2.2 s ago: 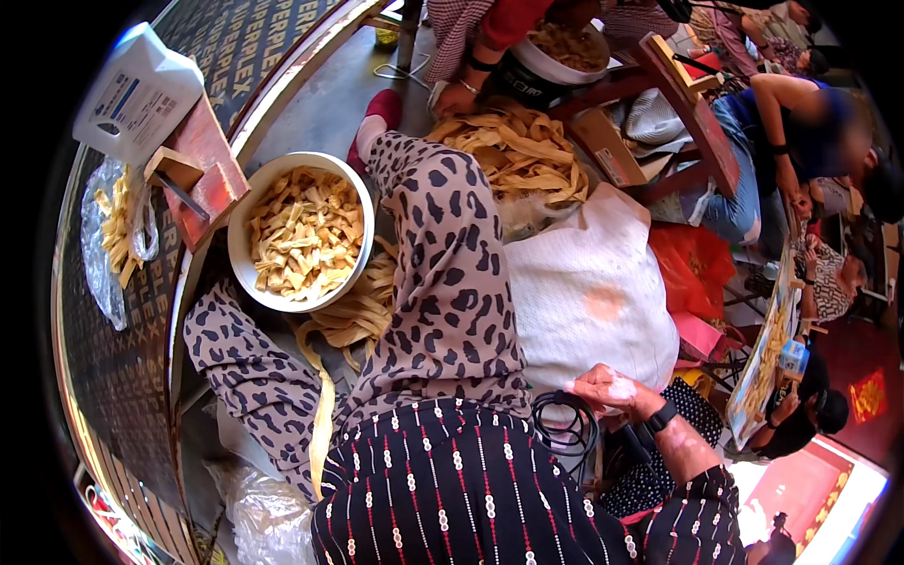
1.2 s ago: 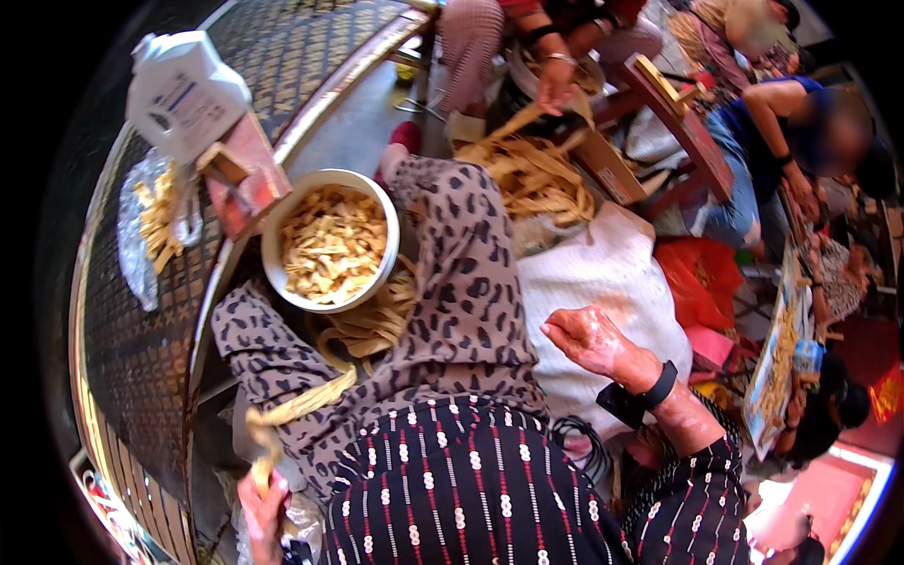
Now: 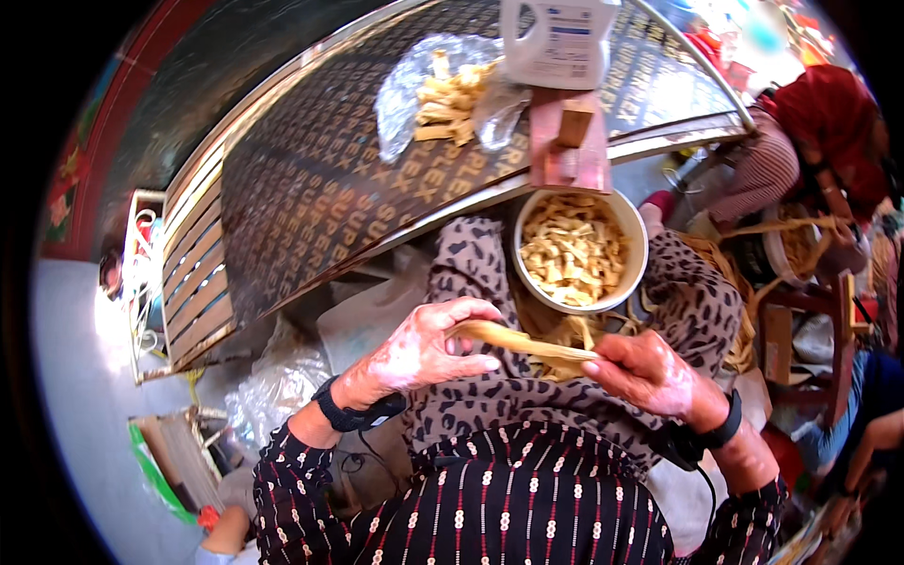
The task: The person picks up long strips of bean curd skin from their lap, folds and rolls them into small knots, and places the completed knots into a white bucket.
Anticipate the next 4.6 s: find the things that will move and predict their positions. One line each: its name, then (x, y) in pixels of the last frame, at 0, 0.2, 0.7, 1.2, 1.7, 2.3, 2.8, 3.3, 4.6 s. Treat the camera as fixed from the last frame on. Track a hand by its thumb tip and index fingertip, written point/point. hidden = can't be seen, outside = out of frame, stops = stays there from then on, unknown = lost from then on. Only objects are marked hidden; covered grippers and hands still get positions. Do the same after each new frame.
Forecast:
long strip of bean curd skin: (525, 343) (569, 346) (574, 351) (589, 354) (580, 354) (577, 356) (570, 354) (591, 343) (598, 317)
left hand: (484, 361)/(489, 327) (396, 413)/(395, 395) (365, 506)/(365, 506) (341, 505)/(337, 504) (317, 548)/(312, 545) (311, 549)/(302, 544) (304, 460)/(305, 456) (581, 362)/(621, 290) (577, 298)/(548, 335)
right hand: (591, 364)/(609, 371) (598, 365)/(616, 376) (600, 370)/(617, 382) (608, 369)/(620, 384) (600, 368)/(609, 383) (592, 366)/(604, 385) (587, 369)/(599, 386) (610, 351)/(622, 377) (626, 340)/(639, 347)

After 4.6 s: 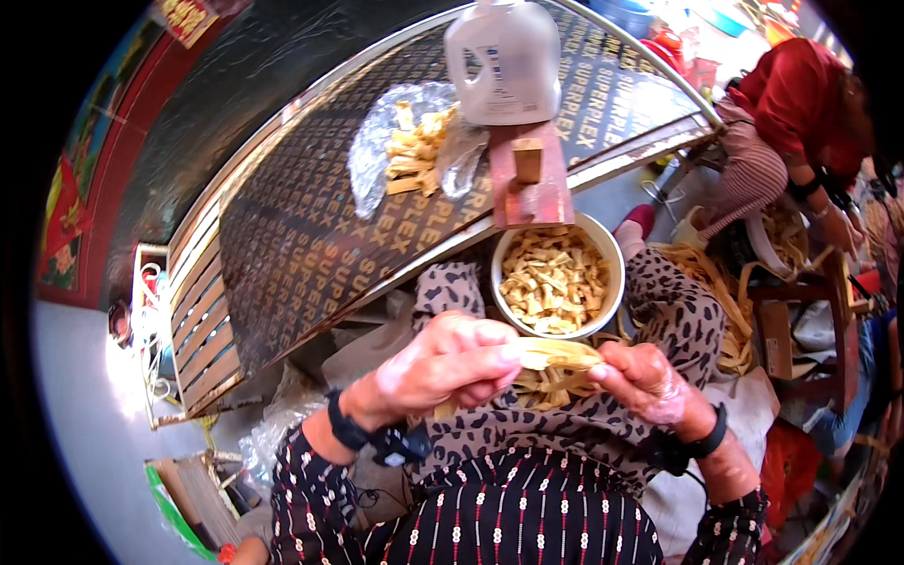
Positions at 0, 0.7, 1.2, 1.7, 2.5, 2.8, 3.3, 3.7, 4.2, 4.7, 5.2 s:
long strip of bean curd skin: (552, 353) (558, 340) (532, 344) (541, 354) (507, 342) (514, 351) (538, 377) (541, 379) (542, 389) (547, 381) (544, 408)
left hand: (518, 342)/(498, 375) (546, 366)/(555, 359) (527, 360)/(539, 340) (533, 380)/(541, 368) (495, 348)/(505, 332) (501, 355)/(508, 338) (526, 376)/(545, 366) (527, 387)/(546, 379) (536, 412)/(553, 402) (544, 379)/(553, 388) (532, 405)/(536, 411)
right hand: (588, 370)/(605, 375) (555, 363)/(552, 360) (534, 364)/(534, 362) (540, 370)/(526, 372) (516, 363)/(513, 350) (521, 376)/(506, 361) (545, 385)/(526, 375) (548, 382)/(535, 378) (551, 384)/(547, 372) (565, 387)/(569, 357) (564, 426)/(566, 377)

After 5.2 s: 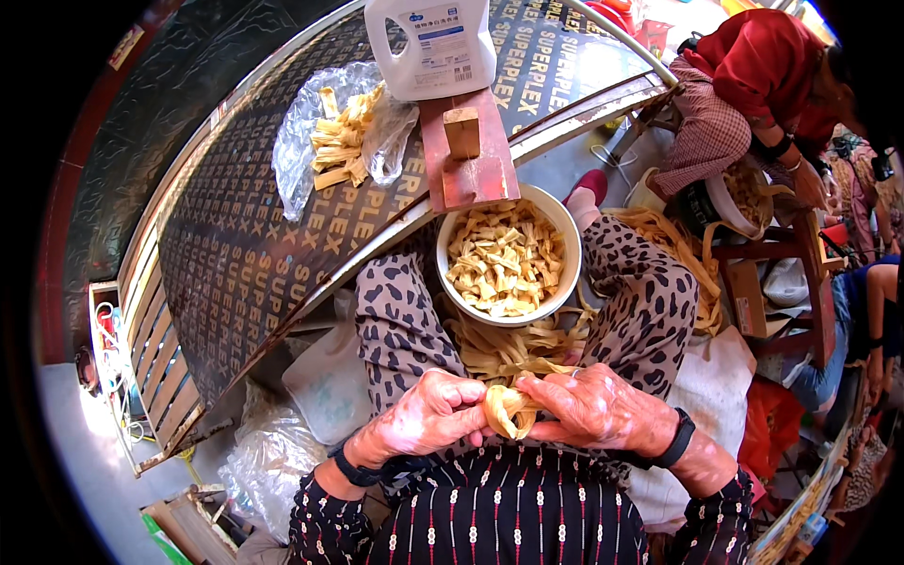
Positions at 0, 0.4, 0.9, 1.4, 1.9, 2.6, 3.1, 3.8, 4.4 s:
long strip of bean curd skin: (510, 410) (514, 405) (520, 391) (533, 392) (514, 412) (481, 194) (489, 180) (512, 357) (473, 373)
left hand: (496, 409)/(502, 412) (484, 409)/(476, 419) (482, 420)/(490, 360) (532, 404)/(532, 383) (481, 409)/(473, 411) (450, 189)/(449, 204) (457, 170)/(454, 187) (500, 369)/(512, 332) (455, 388)/(457, 342)
right hand: (535, 426)/(530, 375) (548, 415)/(543, 385) (557, 395)/(558, 389) (554, 391)/(556, 385) (549, 410)/(542, 404) (508, 192)/(519, 206) (510, 182)/(519, 195) (528, 356)/(538, 360) (497, 382)/(511, 381)

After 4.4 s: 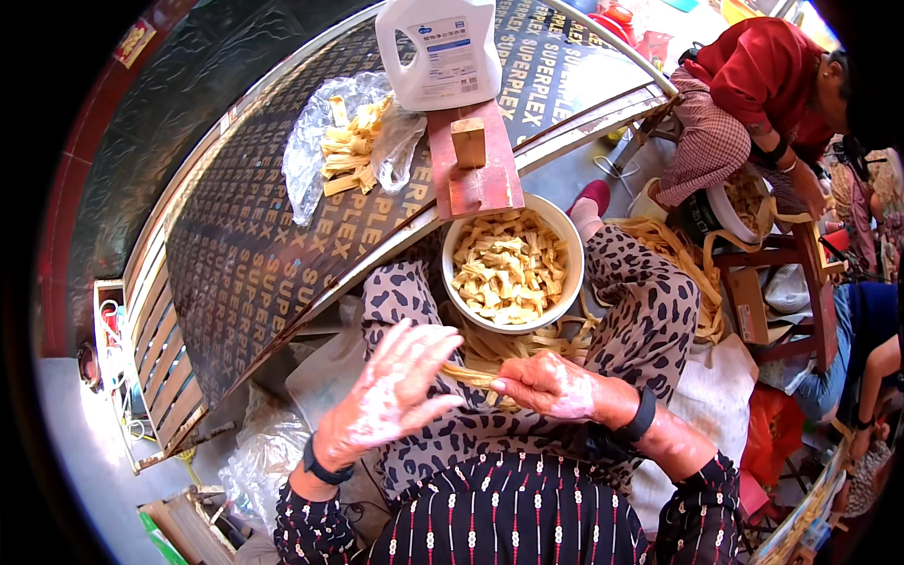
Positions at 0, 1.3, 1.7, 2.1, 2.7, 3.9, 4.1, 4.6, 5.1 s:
long strip of bean curd skin: (473, 377) (482, 346) (489, 368) (492, 365) (472, 380) (476, 388) (487, 385) (498, 422) (490, 397)
left hand: (455, 391)/(457, 346) (465, 381)/(483, 350) (476, 402)/(485, 386) (464, 390)/(456, 372) (459, 376)/(465, 359) (471, 386)/(475, 384) (480, 382)/(498, 384) (474, 423)/(475, 429) (468, 411)/(473, 407)
right hand: (497, 385)/(511, 385) (487, 377)/(485, 368) (487, 375)/(484, 391) (498, 368)/(488, 377) (480, 389)/(480, 392) (507, 391)/(502, 377) (521, 386)/(518, 366) (519, 432)/(529, 399) (519, 404)/(517, 394)

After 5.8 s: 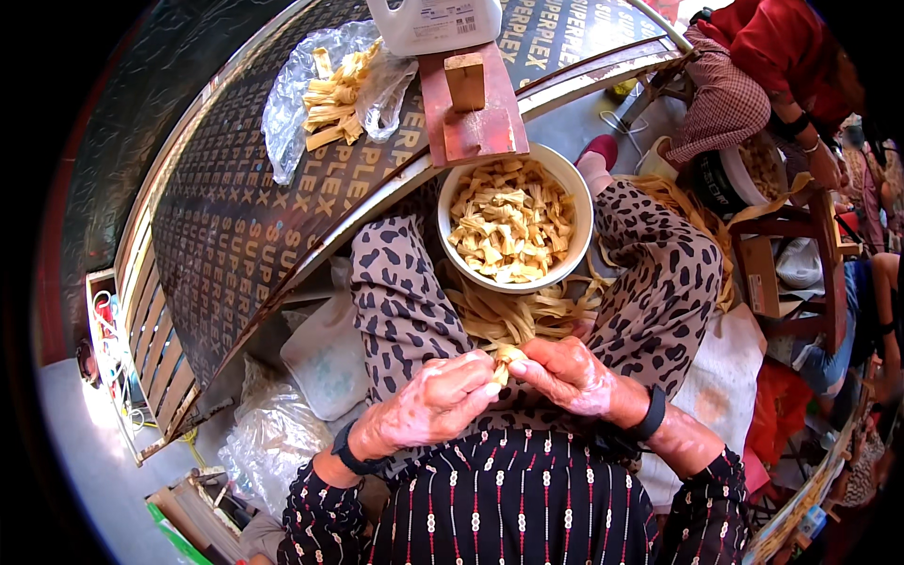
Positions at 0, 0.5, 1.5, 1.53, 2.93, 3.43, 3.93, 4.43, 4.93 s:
long strip of bean curd skin: (506, 362) (503, 369) (506, 375) (513, 367) (469, 153) (482, 127) (548, 245) (514, 291) (447, 181)
left hand: (492, 383)/(488, 385) (498, 388)/(501, 372) (436, 370)/(450, 379) (421, 364)/(437, 373) (445, 146)/(447, 154) (456, 120)/(455, 128) (492, 225)/(493, 189) (487, 273)/(495, 269) (299, 175)/(313, 140)
right hand: (514, 370)/(518, 363) (514, 382)/(527, 361) (539, 381)/(545, 381) (544, 375)/(552, 376) (490, 151)/(510, 163) (502, 127)/(515, 138) (543, 222)/(549, 238) (524, 306)/(544, 301) (555, 238)/(560, 232)

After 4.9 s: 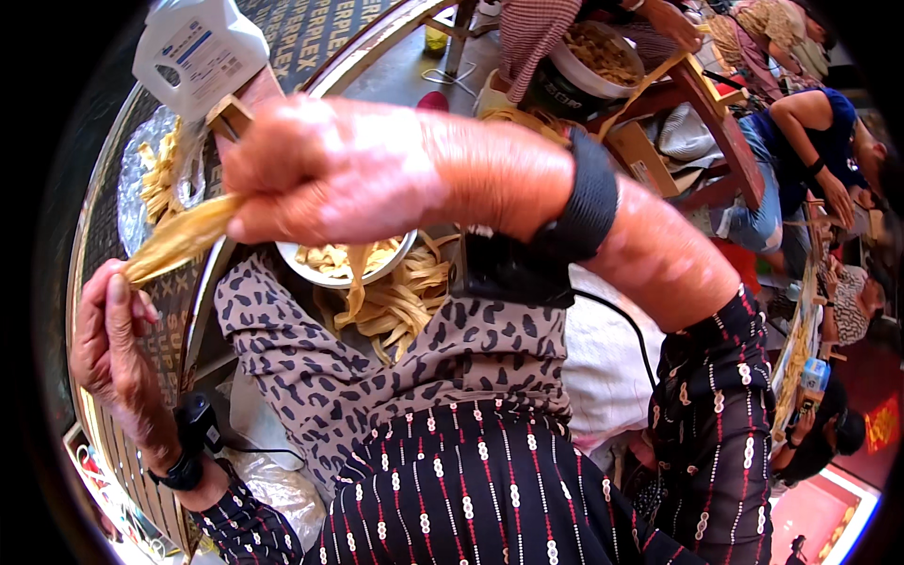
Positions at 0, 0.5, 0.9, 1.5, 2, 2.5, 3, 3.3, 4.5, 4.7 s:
long strip of bean curd skin: (184, 237) (306, 241) (335, 338) (306, 293) (330, 307) (321, 323) (330, 337) (331, 347) (357, 353) (357, 365)
left hand: (116, 284)/(117, 252) (279, 286)/(262, 214) (307, 360)/(296, 367) (310, 330)/(307, 298) (348, 347)/(334, 330) (296, 336)/(291, 306) (321, 356)/(324, 324) (327, 355)/(322, 328) (340, 363)/(347, 364) (334, 376)/(335, 374)
right hand: (242, 241)/(269, 228) (303, 276)/(352, 261) (355, 347)/(386, 325) (315, 325)/(330, 316) (337, 307)/(357, 338) (330, 324)/(322, 326) (335, 346)/(330, 346) (340, 349)/(335, 349) (382, 357)/(372, 324) (383, 375)/(379, 334)

